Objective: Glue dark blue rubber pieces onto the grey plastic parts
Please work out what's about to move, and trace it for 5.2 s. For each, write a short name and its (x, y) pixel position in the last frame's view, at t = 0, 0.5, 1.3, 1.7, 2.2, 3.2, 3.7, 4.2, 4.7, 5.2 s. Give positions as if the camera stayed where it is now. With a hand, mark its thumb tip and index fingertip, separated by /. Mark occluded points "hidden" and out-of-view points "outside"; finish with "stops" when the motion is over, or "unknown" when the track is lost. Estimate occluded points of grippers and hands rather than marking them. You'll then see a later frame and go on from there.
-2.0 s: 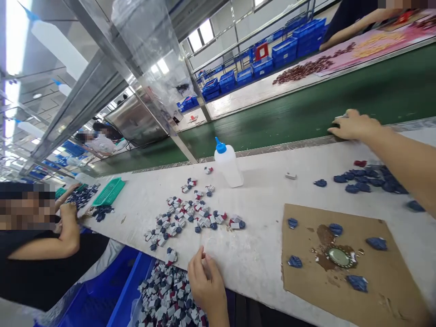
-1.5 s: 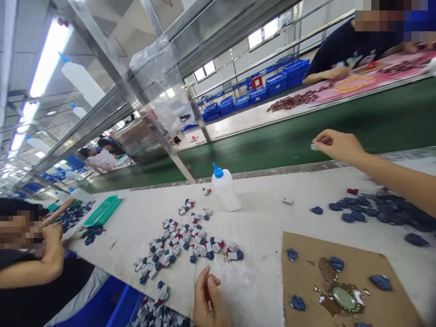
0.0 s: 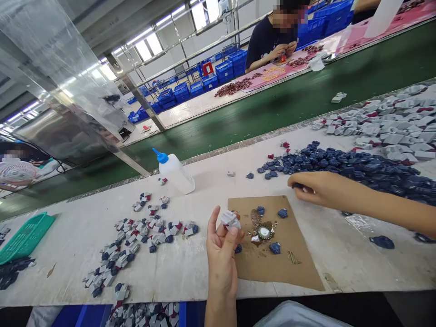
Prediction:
grey plastic part: (229, 221) (223, 235) (233, 237) (234, 240) (242, 244) (248, 243) (190, 243) (187, 241) stops
dark blue rubber piece: (298, 185) (263, 230) (264, 230) (254, 231) (249, 242) hidden hidden hidden hidden hidden
grey plastic part: (339, 97) (339, 97) (339, 97) (339, 97) (339, 97) (339, 97) (272, 143) (232, 170) (226, 221) (225, 232)
left hand: (235, 224)/(220, 211) (232, 237)/(229, 235) (245, 240)/(240, 238) (245, 245)/(240, 243) (257, 251)/(246, 249) (263, 242)/(254, 242) (192, 235)/(184, 224) (211, 227)/(214, 218) (230, 231)/(226, 229) (230, 238)/(226, 236)
right hand: (294, 191)/(291, 193) (262, 232)/(255, 233) (271, 230)/(257, 231) (262, 233)/(251, 234) (256, 244)/(253, 251) (220, 202)/(231, 237) (238, 130)/(240, 125) (238, 179)/(230, 166) (286, 181)/(279, 176) (271, 178)/(268, 179)

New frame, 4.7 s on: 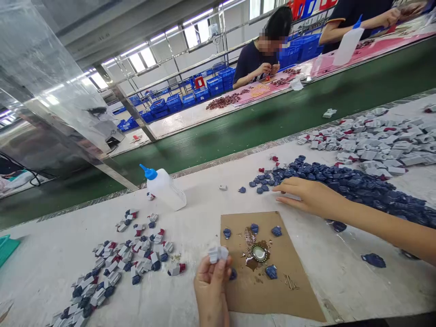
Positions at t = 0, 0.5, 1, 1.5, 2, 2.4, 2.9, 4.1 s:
grey plastic part: (218, 254) (218, 264) (206, 261) (212, 274) (232, 287) (239, 286) (217, 253) (224, 252)
dark blue rubber piece: hidden (259, 189) (264, 238) (256, 255) (246, 275) (250, 280) (230, 249) (226, 240)
left hand: (223, 257)/(219, 253) (224, 264)/(219, 260) (213, 261)/(211, 258) (221, 273)/(219, 265) (247, 289)/(245, 282) (254, 289)/(249, 285) (225, 258)/(215, 245) (223, 256)/(219, 248)
right hand: (277, 197)/(271, 191) (263, 192)/(260, 193) (261, 234)/(254, 235) (261, 255)/(265, 263) (248, 274)/(253, 279) (249, 278)/(255, 283) (230, 251)/(227, 248) (227, 245)/(222, 243)

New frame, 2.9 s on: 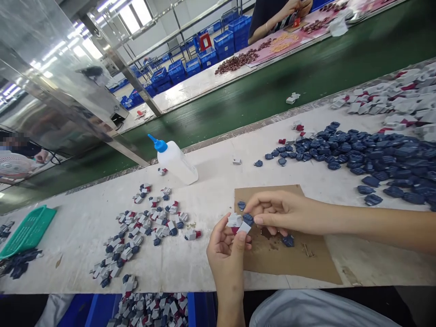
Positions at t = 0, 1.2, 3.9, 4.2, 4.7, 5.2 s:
grey plastic part: (237, 223) (244, 222) (198, 210) stops
dark blue rubber piece: (248, 219) (244, 211) (203, 207) stops
grey plastic part: (292, 98) (292, 98) (239, 216) (234, 221) (243, 226) (239, 231)
left hand: (243, 227)/(230, 215) (240, 225)/(234, 219) (239, 217)/(239, 214) (231, 224)/(228, 224) (243, 230)/(237, 228) (243, 231)/(238, 230)
right hand: (249, 221)/(244, 218) (244, 215)/(237, 213) (338, 176)/(335, 169) (313, 197)/(305, 189) (295, 178)/(289, 171) (285, 174)/(279, 174)

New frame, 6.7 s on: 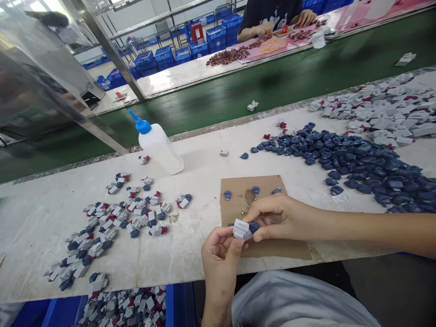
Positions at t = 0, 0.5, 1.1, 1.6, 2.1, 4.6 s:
grey plastic part: (242, 230) (210, 216) (198, 216) (186, 216) stops
dark blue rubber piece: (253, 227) (213, 210) (208, 203) (190, 209) stops
grey plastic part: (253, 106) (253, 106) (226, 108) (223, 111) (242, 203) (245, 247)
left hand: (236, 232)/(229, 232) (209, 222)/(206, 217) (210, 216)/(216, 204) (194, 211)/(184, 201) (238, 209)/(236, 199) (221, 241)/(222, 233)
right hand: (257, 239)/(247, 227) (270, 225)/(272, 227) (227, 124)/(227, 112) (224, 118)/(219, 113) (251, 169)/(241, 155) unknown

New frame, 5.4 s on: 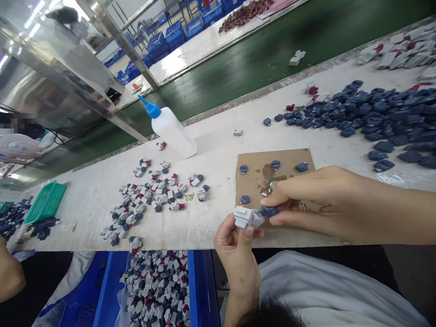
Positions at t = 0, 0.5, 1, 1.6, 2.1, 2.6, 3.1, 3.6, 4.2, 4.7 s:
grey plastic part: (247, 217) (255, 220) (248, 213) (212, 193) hidden hidden hidden hidden hidden hidden
dark blue rubber piece: (268, 212) (270, 219) (262, 218) (214, 185) hidden hidden hidden hidden hidden hidden
grey plastic part: (297, 57) (297, 57) (297, 57) (297, 57) (234, 77) (221, 108) (197, 162) (198, 166) (232, 181) (237, 181)
dark blue rubber piece: hidden hidden hidden hidden hidden hidden (266, 117) (280, 111) (273, 182) (256, 184)
left hand: (250, 223)/(242, 212) (252, 229)/(250, 217) (238, 217)/(249, 199) (218, 193)/(215, 184) (178, 178)/(178, 171) (202, 162)/(201, 152) (199, 163)/(202, 170) (203, 166)/(204, 166) (246, 189)/(237, 182) (248, 190)/(239, 183)
right hand: (272, 219)/(269, 219) (273, 226)/(280, 229) (261, 231)/(272, 222) (243, 201)/(243, 196) (231, 86)/(232, 79) (226, 127)/(217, 116) (263, 118)/(263, 121) (277, 117)/(274, 118) (274, 185)/(278, 188) (255, 187)/(261, 186)

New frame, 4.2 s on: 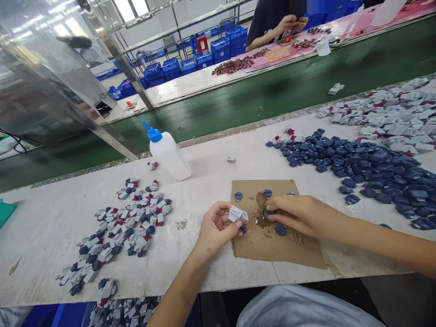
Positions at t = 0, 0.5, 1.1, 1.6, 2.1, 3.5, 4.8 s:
grey plastic part: (237, 214) (242, 214) (242, 209) (189, 199) hidden (188, 198) (188, 198)
dark blue rubber piece: (269, 213) (255, 215) (252, 216) hidden hidden (185, 204) (185, 204)
grey plastic part: (336, 88) (336, 88) (336, 88) (291, 97) (277, 100) (235, 173) (232, 175)
dark blue rubber piece: hidden hidden hidden hidden hidden (282, 159) (284, 193)
left hand: (247, 221)/(235, 212) (248, 221)/(237, 212) (244, 216)/(238, 208) (189, 199)/(187, 192) (198, 198)/(201, 191) (250, 177)/(241, 172) (247, 177)/(240, 172)
right hand: (271, 216)/(273, 218) (256, 219)/(259, 217) (248, 222)/(255, 219) (274, 105)/(278, 99) (267, 106)/(269, 103) (292, 165)/(286, 166) (285, 195)/(270, 194)

